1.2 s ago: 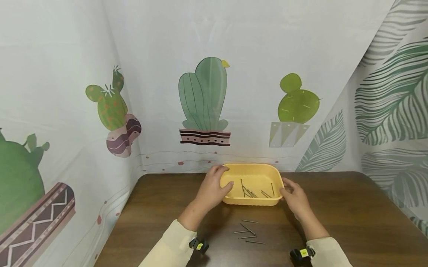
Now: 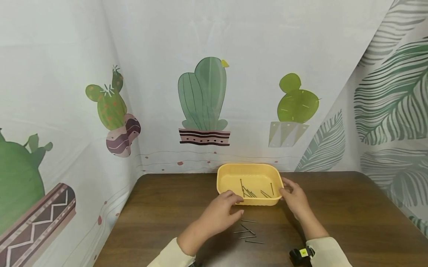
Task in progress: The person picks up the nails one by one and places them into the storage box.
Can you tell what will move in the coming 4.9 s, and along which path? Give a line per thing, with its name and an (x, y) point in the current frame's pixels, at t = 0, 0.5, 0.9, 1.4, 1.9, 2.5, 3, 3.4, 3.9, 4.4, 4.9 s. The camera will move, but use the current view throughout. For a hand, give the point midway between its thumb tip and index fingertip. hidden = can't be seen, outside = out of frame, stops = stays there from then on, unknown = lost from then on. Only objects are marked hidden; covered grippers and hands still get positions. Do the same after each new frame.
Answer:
steel nail: (255, 243) (255, 243) (255, 243) (255, 243) (255, 240) (254, 247) (256, 246) (257, 246) (257, 241) (255, 228) (245, 206)
left hand: (245, 207) (253, 232) (255, 251) (255, 252) (254, 246) (252, 246) (251, 247) (252, 247) (252, 242) (251, 230) (243, 210)

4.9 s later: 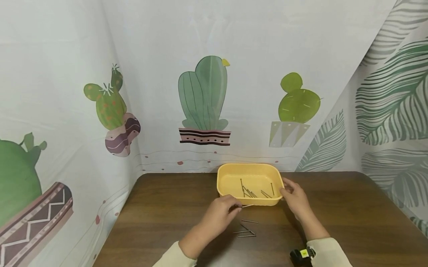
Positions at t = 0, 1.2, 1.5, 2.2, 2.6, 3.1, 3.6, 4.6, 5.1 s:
steel nail: (246, 206) (234, 181) (232, 177) (235, 196) stops
left hand: (243, 210) (231, 184) (229, 180) (230, 173) (231, 171) (233, 177) (236, 187) (248, 216) (250, 222)

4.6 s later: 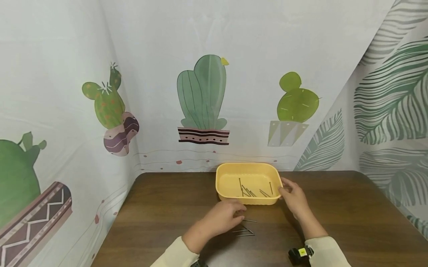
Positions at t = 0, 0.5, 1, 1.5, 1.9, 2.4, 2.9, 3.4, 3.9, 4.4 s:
steel nail: (249, 220) (249, 220) (249, 220) (249, 221) (248, 223) (246, 222) (247, 222) (248, 221) (248, 212) (248, 201)
left hand: (247, 215) (248, 221) (247, 222) (243, 222) (241, 222) (239, 222) (241, 221) (243, 217) (244, 210) (242, 202)

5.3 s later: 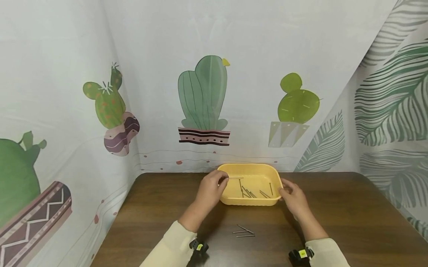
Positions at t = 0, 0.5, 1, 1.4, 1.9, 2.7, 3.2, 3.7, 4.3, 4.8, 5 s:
steel nail: (236, 178) (234, 170) (233, 183) (232, 194) stops
left hand: (230, 180) (229, 172) (229, 167) (231, 164) (232, 167) (234, 180) (240, 198) (245, 218) (244, 230) stops

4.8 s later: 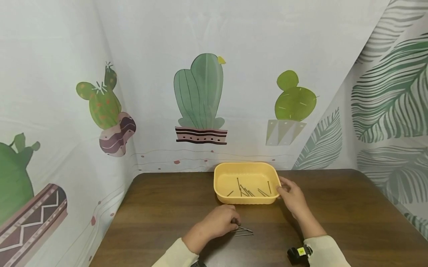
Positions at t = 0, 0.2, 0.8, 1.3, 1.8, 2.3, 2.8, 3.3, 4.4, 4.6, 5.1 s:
steel nail: (245, 228) (245, 229) (244, 226) (244, 225) (245, 223) (244, 217) (243, 208) (237, 195) (231, 171) (230, 169) (228, 165)
left hand: (240, 229) (240, 228) (237, 227) (238, 227) (239, 225) (239, 219) (238, 210) (233, 199) (228, 177) (227, 174) (225, 171)

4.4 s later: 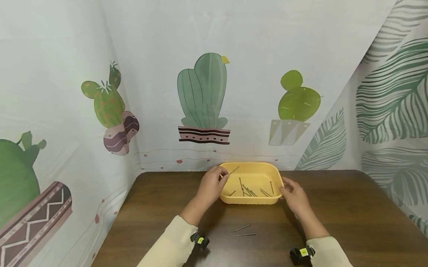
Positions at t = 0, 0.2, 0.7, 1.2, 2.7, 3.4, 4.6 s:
steel nail: (233, 171) (233, 168) (231, 164) hidden hidden (230, 187) (230, 187)
left hand: (230, 176) (230, 174) (228, 170) (229, 163) (232, 173) (239, 201) (243, 236)

